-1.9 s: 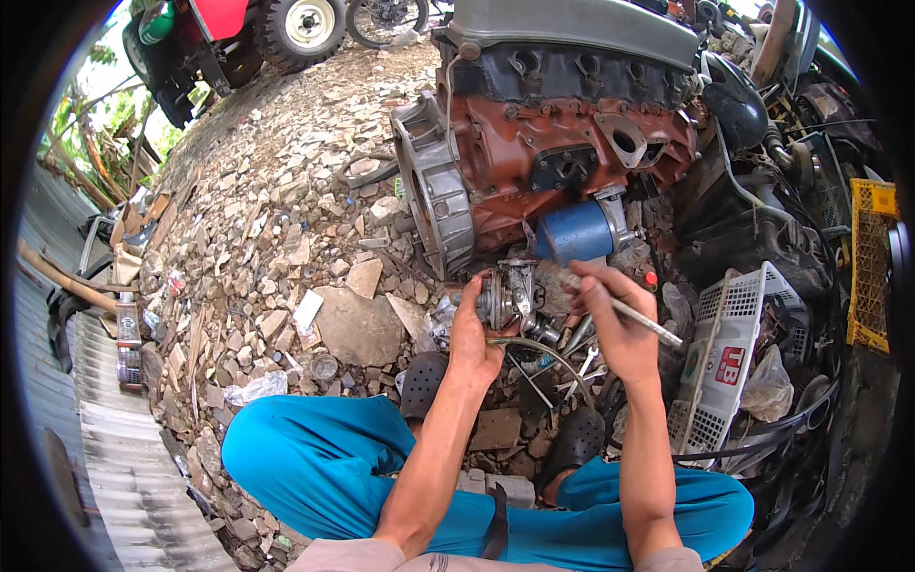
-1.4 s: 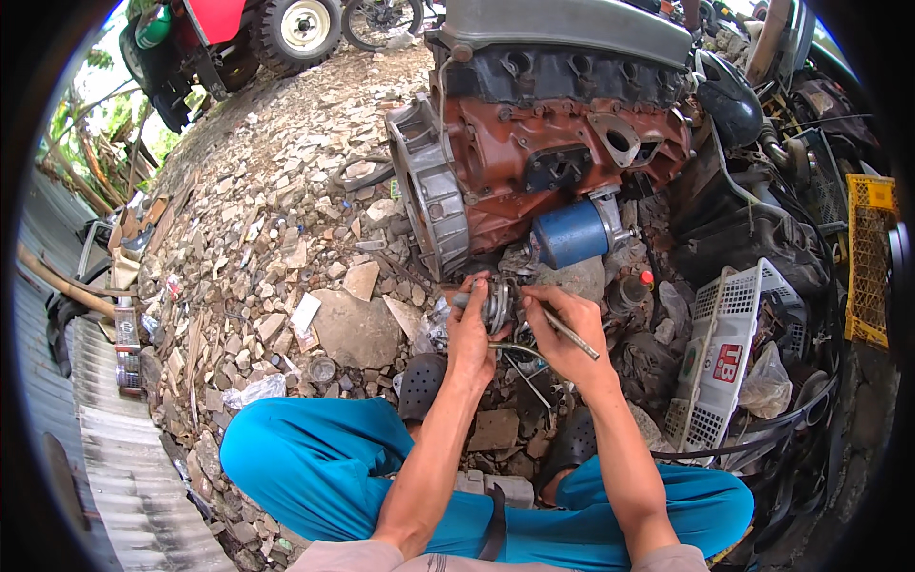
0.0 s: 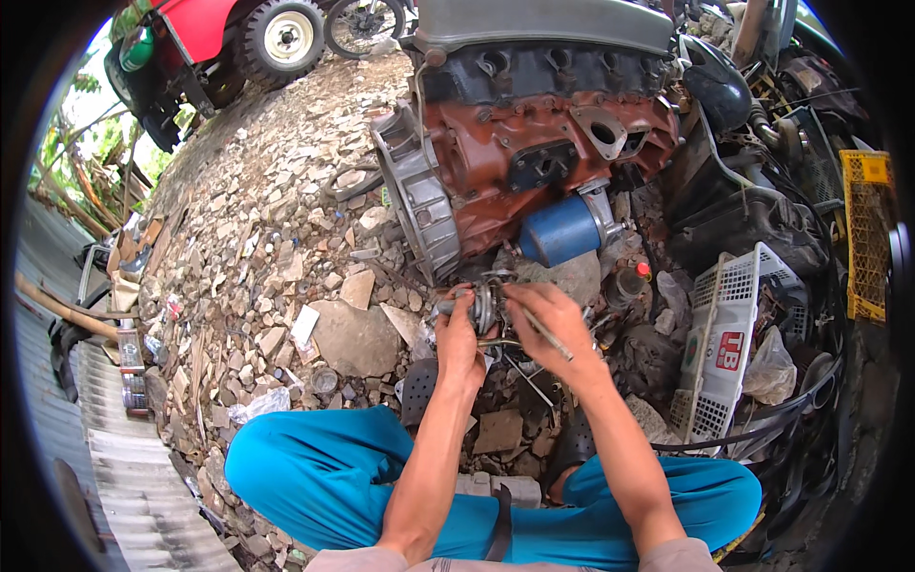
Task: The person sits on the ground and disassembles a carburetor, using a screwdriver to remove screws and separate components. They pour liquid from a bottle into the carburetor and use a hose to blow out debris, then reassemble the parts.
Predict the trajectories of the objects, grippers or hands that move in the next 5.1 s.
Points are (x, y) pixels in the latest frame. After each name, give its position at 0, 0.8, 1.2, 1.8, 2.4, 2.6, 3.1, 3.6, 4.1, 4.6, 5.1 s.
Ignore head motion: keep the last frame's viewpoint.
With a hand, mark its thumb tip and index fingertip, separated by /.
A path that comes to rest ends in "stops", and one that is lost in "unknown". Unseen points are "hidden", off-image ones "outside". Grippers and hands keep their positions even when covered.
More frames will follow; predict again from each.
metal carburetor with attached hose: (486, 306) (479, 303) (483, 306) (488, 307) (484, 314) (484, 314) (490, 311) (503, 315) (506, 313) (493, 307) (480, 297)
thin screwdriver-like tool: (540, 327) (575, 313) (568, 314) (552, 323) (540, 326) (531, 328) (542, 326) (605, 309) (579, 317) (543, 335) (586, 322)
left hand: (467, 293)/(470, 286) (460, 293)/(457, 288) (465, 295)/(463, 293) (470, 292)/(466, 289) (471, 296)/(471, 294) (472, 300)/(470, 296) (479, 297)/(477, 293) (489, 301)/(486, 292) (491, 297)/(491, 292) (485, 294)/(477, 287) (459, 286)/(457, 280)
right hand: (515, 305)/(512, 289) (543, 300)/(539, 284) (538, 299)/(533, 285) (526, 304)/(520, 294) (518, 309)/(513, 292) (521, 318)/(515, 303) (518, 304)/(515, 289) (562, 291)/(559, 275) (543, 308)/(539, 294) (526, 311)/(523, 295) (552, 292)/(553, 280)

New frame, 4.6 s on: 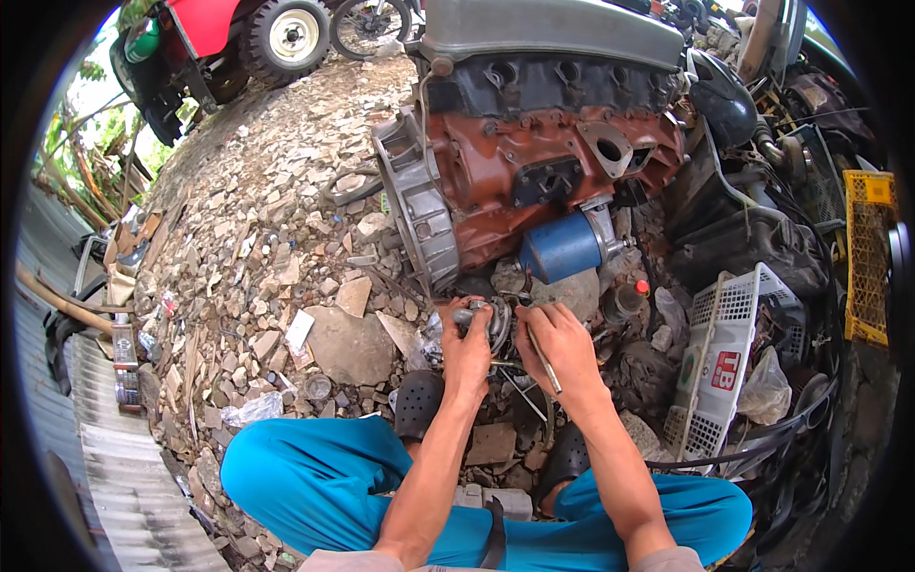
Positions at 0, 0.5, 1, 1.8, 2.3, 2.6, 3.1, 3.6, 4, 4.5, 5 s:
metal carburetor with attached hose: (492, 322) (480, 313) (485, 321) (476, 311) (468, 304) (472, 308) (477, 310) (475, 313) (473, 316) (482, 331) (503, 348)
thin screwdriver-like tool: (542, 355) (586, 343) (544, 353) (552, 353) (543, 364) (542, 366) (548, 360) (542, 373) (556, 359) (612, 326) hidden
left hand: (484, 309)/(476, 301) (459, 300)/(457, 294) (472, 306)/(471, 299) (455, 302)/(457, 284) (439, 297)/(447, 288) (443, 299)/(451, 292) (447, 301)/(457, 292) (449, 303)/(465, 290) (449, 300)/(463, 291) (458, 319)/(470, 319) (487, 333)/(494, 335)
right hand: (525, 330)/(524, 313) (553, 312)/(554, 300) (516, 324)/(513, 307) (519, 328)/(515, 316) (507, 345)/(500, 331) (509, 345)/(502, 331) (513, 347)/(508, 332) (507, 352)/(498, 332) (517, 328)/(512, 308) (584, 326)/(579, 329) (628, 359)/(639, 349)

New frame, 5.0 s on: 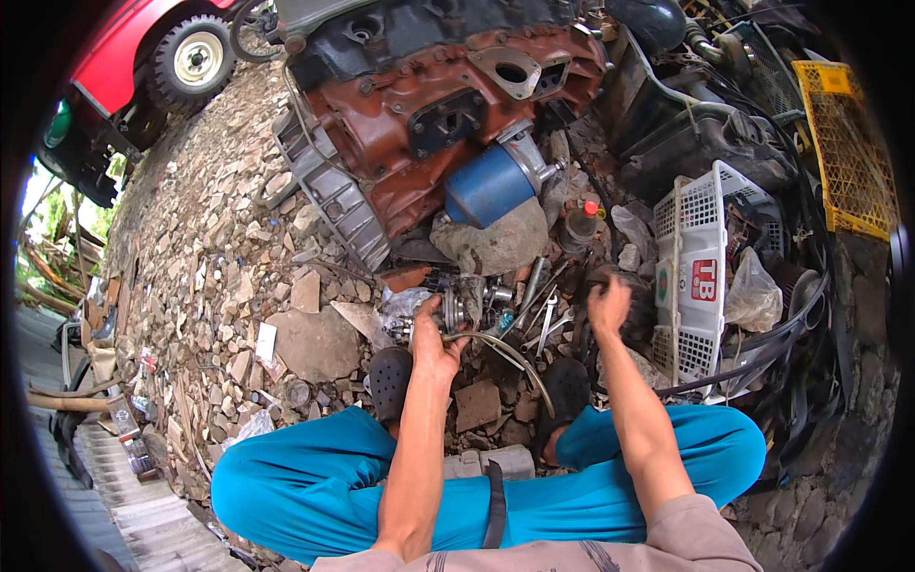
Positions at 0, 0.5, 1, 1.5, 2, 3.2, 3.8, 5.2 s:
metal carburetor with attached hose: (457, 306) (460, 294) (460, 287) (429, 288) (427, 277) (442, 286) (448, 282) (436, 273)
gray-brown rag: (629, 303) (614, 305) (370, 335) (420, 321) (446, 313) (449, 305) (461, 310) (490, 295)
left hand: (436, 295)/(445, 295) (432, 282)/(441, 280) (433, 275)/(444, 273) (412, 276)/(414, 269) (395, 270)/(399, 261) (427, 276)/(427, 269) (424, 270)/(421, 263) (399, 269)/(408, 257)
right hand: (599, 287)/(608, 273) (635, 260)/(652, 270) (547, 267)/(521, 259) (453, 303)/(455, 275) (479, 313)/(482, 309) (479, 277)/(484, 223) (506, 255)/(508, 239) (523, 239)/(510, 227)

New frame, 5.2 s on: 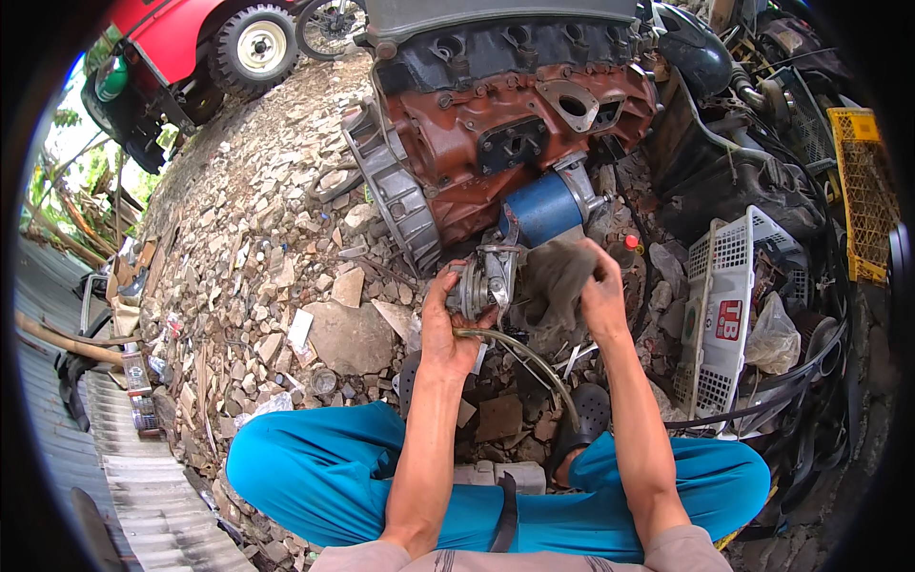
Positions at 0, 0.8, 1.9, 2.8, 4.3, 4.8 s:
metal carburetor with attached hose: (485, 282) (480, 283) (481, 270) (470, 276) (477, 274) (449, 292)
gray-brown rag: (552, 286) (514, 306) (509, 314) (505, 320) (522, 325) (522, 320)
left hand: (452, 273)/(460, 263) (454, 274)/(458, 264) (445, 265)/(459, 254) (429, 267)/(447, 256) (467, 314)/(472, 246) (394, 274)/(445, 258)
right hand: (567, 260)/(556, 248) (517, 290)/(526, 288) (506, 323)/(520, 265) (504, 326)/(514, 263) (538, 295)/(540, 264) (546, 285)/(541, 277)

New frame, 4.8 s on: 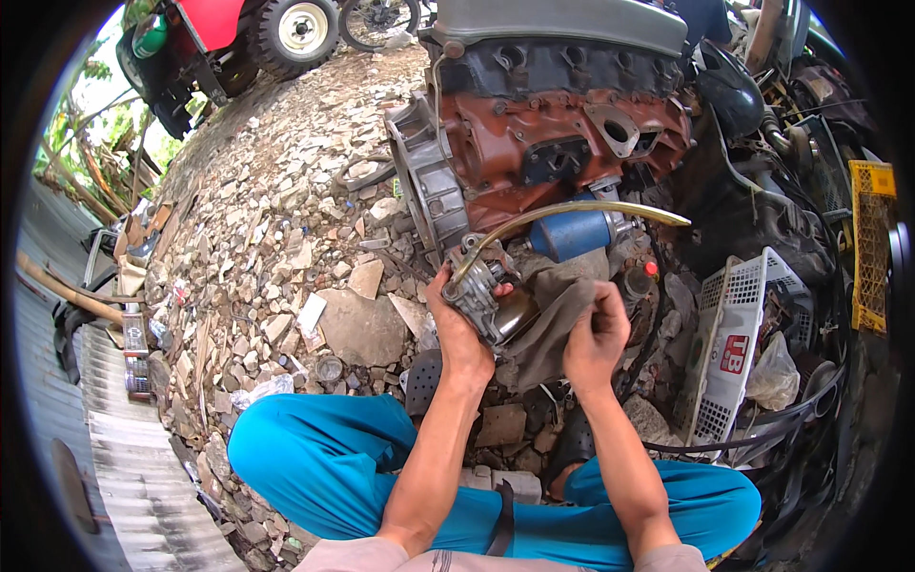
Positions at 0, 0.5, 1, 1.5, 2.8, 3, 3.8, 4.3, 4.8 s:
metal carburetor with attached hose: (483, 293) (483, 275) (495, 272) (497, 276) (506, 318) (508, 332) (524, 309) (528, 269) (497, 282)
gray-brown rag: (550, 329) (497, 324) (513, 319) (520, 314) (585, 259) (552, 297) (551, 350) (551, 324) (529, 339)
left hand: (432, 269)/(483, 259) (453, 275)/(459, 245) (467, 281)/(460, 244) (473, 282)/(461, 251) (472, 286)/(516, 252) (486, 283)/(529, 282) (466, 267)/(511, 309) (516, 304)/(512, 277) (487, 264)/(486, 245)
right hand: (577, 298)/(574, 290) (495, 341)/(510, 301) (515, 325)/(525, 305) (522, 319)/(527, 319) (562, 309)/(573, 262) (567, 318)/(552, 292) (564, 297)/(551, 297) (580, 285)/(561, 283) (556, 303)/(558, 305)

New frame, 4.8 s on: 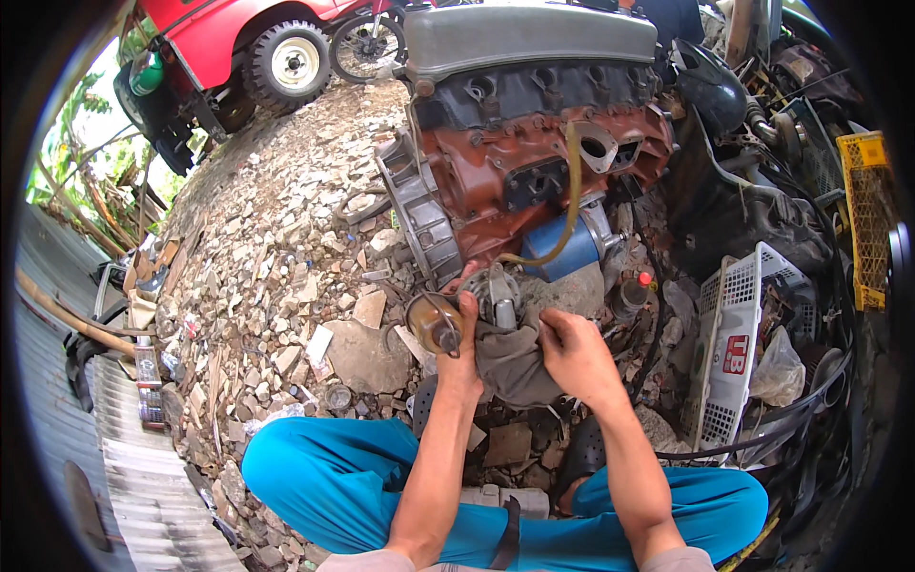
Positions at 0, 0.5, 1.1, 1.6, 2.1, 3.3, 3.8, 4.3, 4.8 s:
metal carburetor with attached hose: (483, 307) (478, 304) (445, 303) (462, 307) (452, 309) (501, 319) (502, 320) (488, 321) (467, 322)
gray-brown rag: (518, 360) (549, 396) (543, 365) (493, 372) (535, 379) (540, 344) (538, 348) (534, 318) (504, 318)
left hand: (470, 292)/(472, 272) (453, 288)/(465, 277) (418, 289)/(449, 283) (441, 292)/(463, 286) (431, 290)/(450, 286) (475, 294)/(504, 292) (476, 299)/(504, 297) (464, 297)/(499, 291) (449, 294)/(474, 286)
right hand: (541, 324)/(544, 325) (641, 409)/(637, 395) (620, 335)/(620, 336) (500, 395)/(519, 383) (556, 378)/(553, 370) (538, 316)/(546, 308) (540, 311)/(545, 310) (531, 308)/(530, 291) (511, 328)/(491, 296)

